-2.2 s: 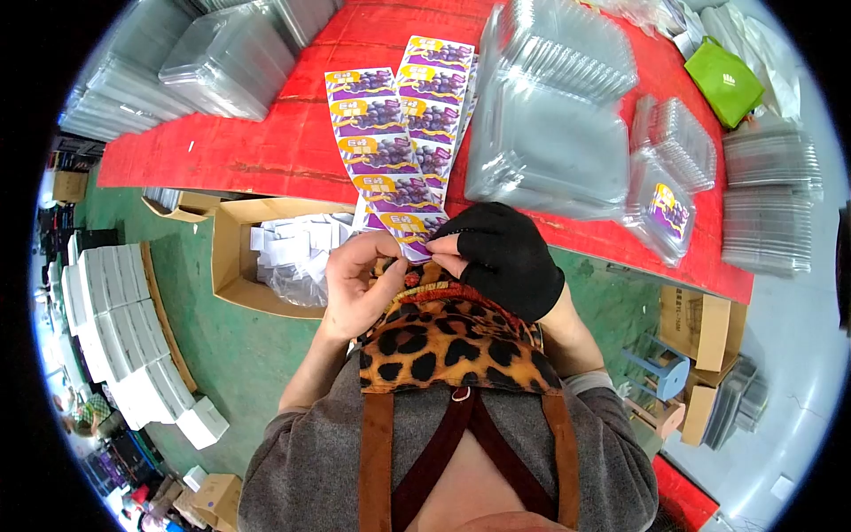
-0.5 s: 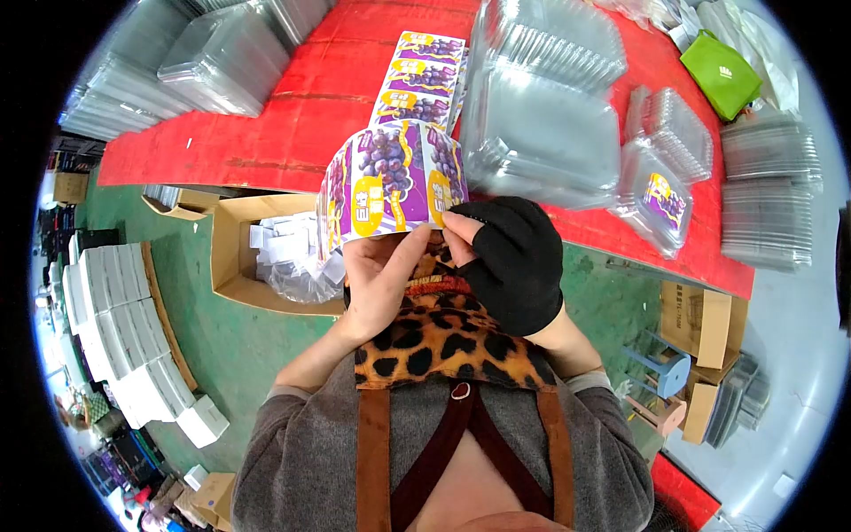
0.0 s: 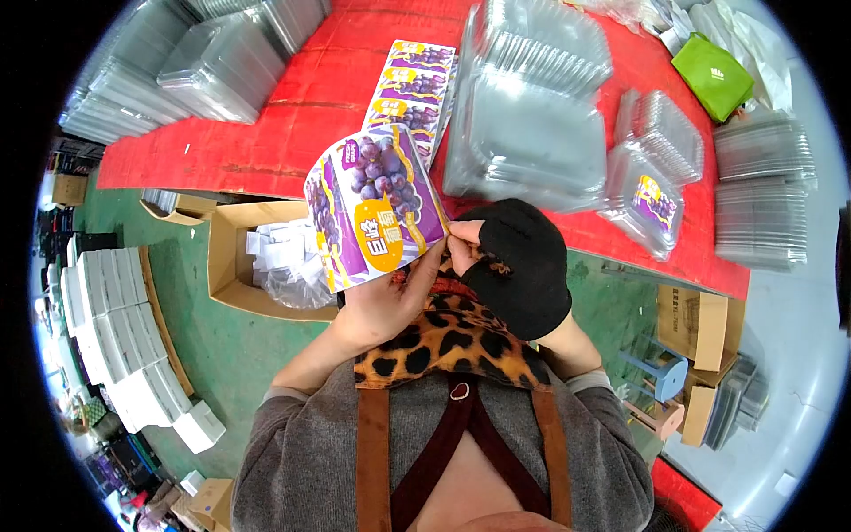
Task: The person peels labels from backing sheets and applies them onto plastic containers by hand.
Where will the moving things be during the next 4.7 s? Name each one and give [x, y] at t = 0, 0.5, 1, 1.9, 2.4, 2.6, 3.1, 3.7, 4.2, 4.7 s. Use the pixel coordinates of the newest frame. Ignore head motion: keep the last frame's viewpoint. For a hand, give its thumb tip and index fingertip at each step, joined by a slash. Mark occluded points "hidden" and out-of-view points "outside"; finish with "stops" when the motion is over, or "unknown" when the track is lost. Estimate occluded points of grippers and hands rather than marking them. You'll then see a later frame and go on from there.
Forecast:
grape label backing sheet: [372, 206] [419, 178] [392, 169] [393, 209] [384, 210] [389, 211] [399, 216] [402, 204] [384, 209] [362, 197]
purple grape label: [453, 198] [475, 213] [435, 233] [432, 235] [435, 211] [442, 205] [472, 259] [459, 237] [424, 249] [405, 242]
left hand: [437, 248]/[436, 226] [417, 236]/[424, 214] [418, 227]/[431, 232] [427, 269]/[428, 222] [444, 265]/[443, 238] [444, 272]/[442, 231] [411, 272]/[423, 223] [427, 253]/[423, 214] [403, 227]/[406, 202] [369, 194]/[378, 185]
right hand: [460, 252]/[463, 230] [487, 239]/[487, 229] [454, 222]/[448, 225] [463, 238]/[452, 218] [439, 292]/[463, 231] [443, 254]/[472, 232] [492, 239]/[489, 237] [481, 222]/[480, 224] [440, 257]/[452, 249] [425, 268]/[434, 259]

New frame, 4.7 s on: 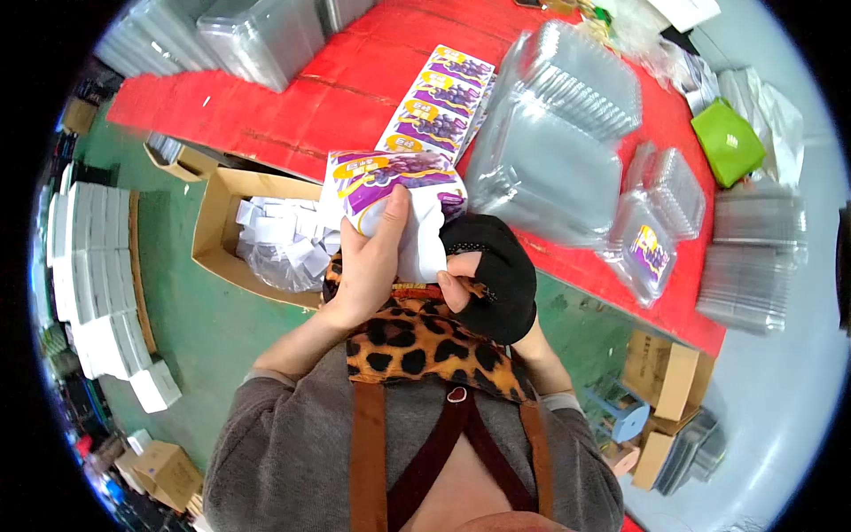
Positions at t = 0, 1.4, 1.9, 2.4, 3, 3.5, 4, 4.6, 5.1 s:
grape label backing sheet: [392, 193] [409, 182] [421, 153] [363, 147] [365, 177] [370, 197] [393, 210] [373, 227] [382, 213]
purple grape label: [425, 246] [436, 233] [437, 192] [377, 144] [374, 173] [385, 190] [446, 187] [488, 204] [589, 144]
left hand: [399, 192]/[408, 185] [390, 204]/[407, 188] [323, 180]/[424, 197] [386, 231]/[389, 221] [400, 247]/[395, 242] [410, 259]/[412, 249] [347, 254]/[354, 255] [243, 236]/[307, 198] [424, 169]/[436, 137]
right hand: [440, 276]/[453, 269] [498, 232]/[512, 211] [498, 204]/[483, 216] [429, 180]/[440, 201] [428, 254]/[420, 228] [446, 253]/[452, 239] [494, 179]/[491, 177] [541, 192]/[546, 182] [638, 194]/[643, 179]

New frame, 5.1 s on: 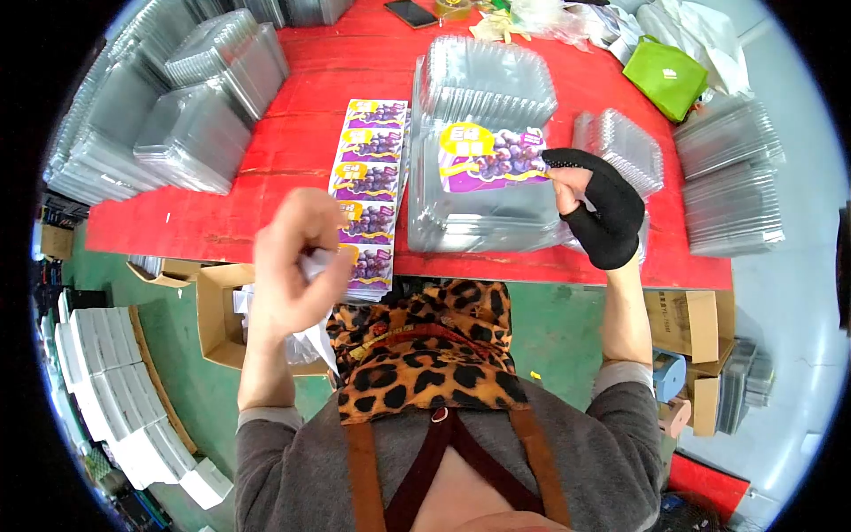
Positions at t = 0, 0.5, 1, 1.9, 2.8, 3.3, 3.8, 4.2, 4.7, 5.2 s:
grape label backing sheet: [316, 299] [322, 230] [323, 216] [352, 304] [373, 227] [425, 330] [345, 240] [361, 223] [438, 173] [457, 176]
purple grape label: [492, 157] [496, 170] [496, 177] [501, 178] [501, 190] [501, 190] [501, 190] [491, 177] [527, 160] hidden
purple grape label: hidden hidden hidden hidden [401, 282] [445, 344] [329, 224] [353, 205] [439, 163] [467, 161]
clear plastic clamshell container: [481, 146] [481, 146] [481, 146] [481, 146] [481, 146] [481, 146] [481, 146] [489, 148] [495, 135] [497, 115]
left hand: [340, 249]/[338, 219] [435, 246]/[446, 161] [452, 242]/[460, 167] [418, 234]/[416, 198] [195, 261]/[220, 157] [402, 355]/[402, 334] [332, 260]/[331, 238] [348, 232]/[360, 220] [434, 195]/[447, 182] [452, 208]/[452, 191]
right hand: [559, 185]/[557, 169] [542, 200]/[543, 186] [540, 214]/[542, 198] [472, 249]/[492, 183] [455, 237]/[452, 216] [463, 309]/[448, 271] [562, 221]/[564, 212] [573, 217]/[568, 206] [602, 205]/[583, 196] [547, 200]/[546, 157]

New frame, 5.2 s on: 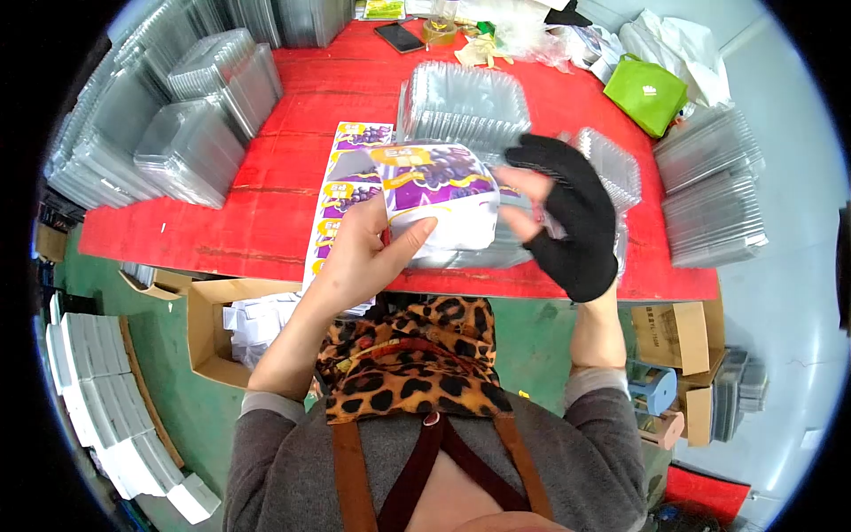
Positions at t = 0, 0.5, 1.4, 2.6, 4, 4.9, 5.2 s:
grape label backing sheet: [432, 193] [405, 189] [413, 104] [413, 144] [425, 195] [421, 215] [412, 197]
purple grape label: [436, 177] [419, 192] [462, 194] [469, 205] hidden hidden hidden
clear plastic clamshell container: [503, 233] [503, 233] [503, 233] [468, 191] [504, 177] [502, 146] [502, 146]
left hand: [427, 222]/[428, 207] [429, 222]/[417, 218] [379, 90]/[404, 83] [381, 141]/[403, 139] [403, 203]/[416, 181] [421, 206]/[429, 182] [426, 208]/[428, 189]
right hand: [510, 210]/[506, 171] [461, 208]/[445, 184] [483, 225]/[470, 199] [543, 240]/[540, 235] [577, 225]/[555, 198] [475, 220]/[484, 183] [447, 205]/[436, 175]

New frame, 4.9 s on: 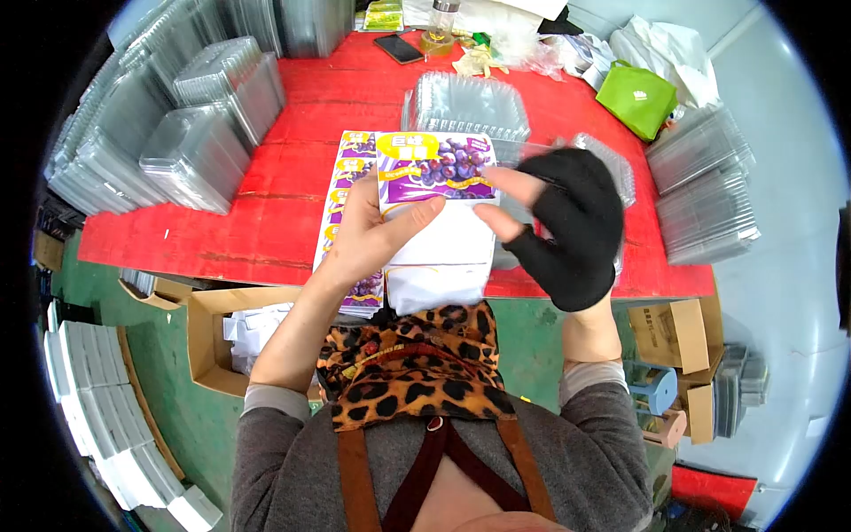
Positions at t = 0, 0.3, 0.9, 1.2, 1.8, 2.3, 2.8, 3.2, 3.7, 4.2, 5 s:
grape label backing sheet: [436, 213] [428, 195] [443, 172] [421, 114] [422, 122] [415, 136] [411, 156] [388, 199] [408, 204] [421, 225] [420, 199]
purple grape label: [436, 168] [432, 167] [646, 127] [501, 245] [470, 204] [479, 205] [479, 205] [484, 178] [491, 182] [491, 182] hidden
purple grape label: hidden hidden hidden hidden hidden hidden hidden hidden hidden [401, 169] [420, 188]
clear plastic clamshell container: hidden [469, 194] [469, 194] [469, 194] [469, 194] [469, 194] [481, 194] [480, 170] [478, 155] stops
left hand: [436, 204]/[443, 182] [441, 206]/[441, 189] [424, 188]/[429, 166] [355, 88]/[397, 77] [358, 95]/[395, 85] [365, 105]/[398, 94] [362, 129]/[398, 118] [339, 170]/[371, 156] [370, 192]/[381, 171] [408, 206]/[405, 181] [430, 219]/[437, 202]
right hand: [491, 213]/[500, 178] [461, 203]/[452, 174] [660, 161]/[652, 146] [532, 257]/[527, 240] [483, 231]/[478, 212] [507, 227]/[521, 210] [547, 239]/[542, 234] [575, 233]/[556, 218] [598, 226]/[597, 206] [471, 290]/[476, 279] [448, 217]/[447, 194]

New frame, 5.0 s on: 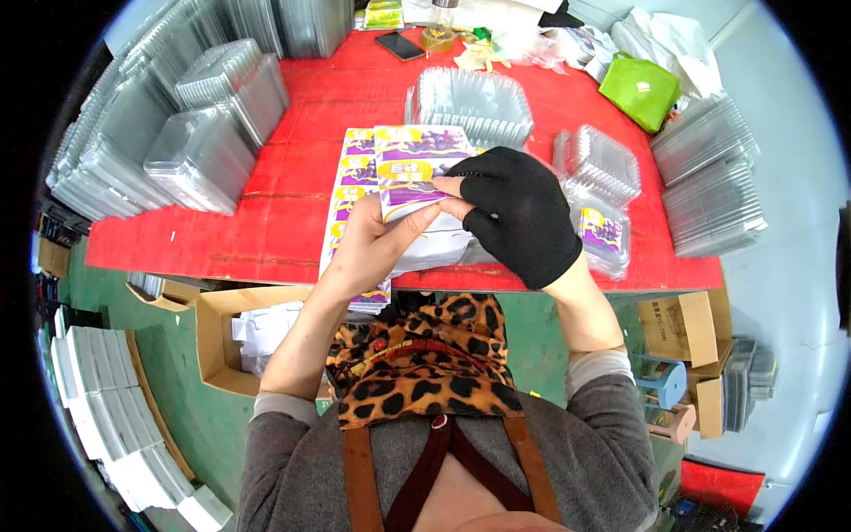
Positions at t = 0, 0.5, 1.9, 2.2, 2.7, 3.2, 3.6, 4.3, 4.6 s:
grape label backing sheet: [423, 193] [459, 174] [384, 162] [391, 166] [391, 182] [405, 232] [422, 240] [455, 239] [418, 224]
purple grape label: [423, 182] [561, 105] [474, 204] [470, 208] [488, 209] [491, 175] [496, 180] [488, 175] [488, 175]
clear plastic clamshell container: [511, 232] [511, 232] [511, 232] [511, 232] [538, 210] [526, 175] [514, 173] [484, 162] [484, 162]
left hand: [434, 213]/[440, 196] [436, 219]/[438, 200] [320, 146]/[354, 123] [323, 149]/[358, 129] [322, 159]/[354, 138] [345, 211]/[371, 190] [359, 224]/[386, 195] [390, 235]/[404, 209] [401, 220]/[399, 195]
right hand: [452, 210]/[450, 187] [597, 134]/[589, 120] [482, 240]/[481, 217] [474, 231]/[486, 211] [553, 238]/[553, 236] [578, 232]/[560, 215] [586, 230]/[565, 209] [542, 260]/[548, 222] [486, 296]/[488, 283]

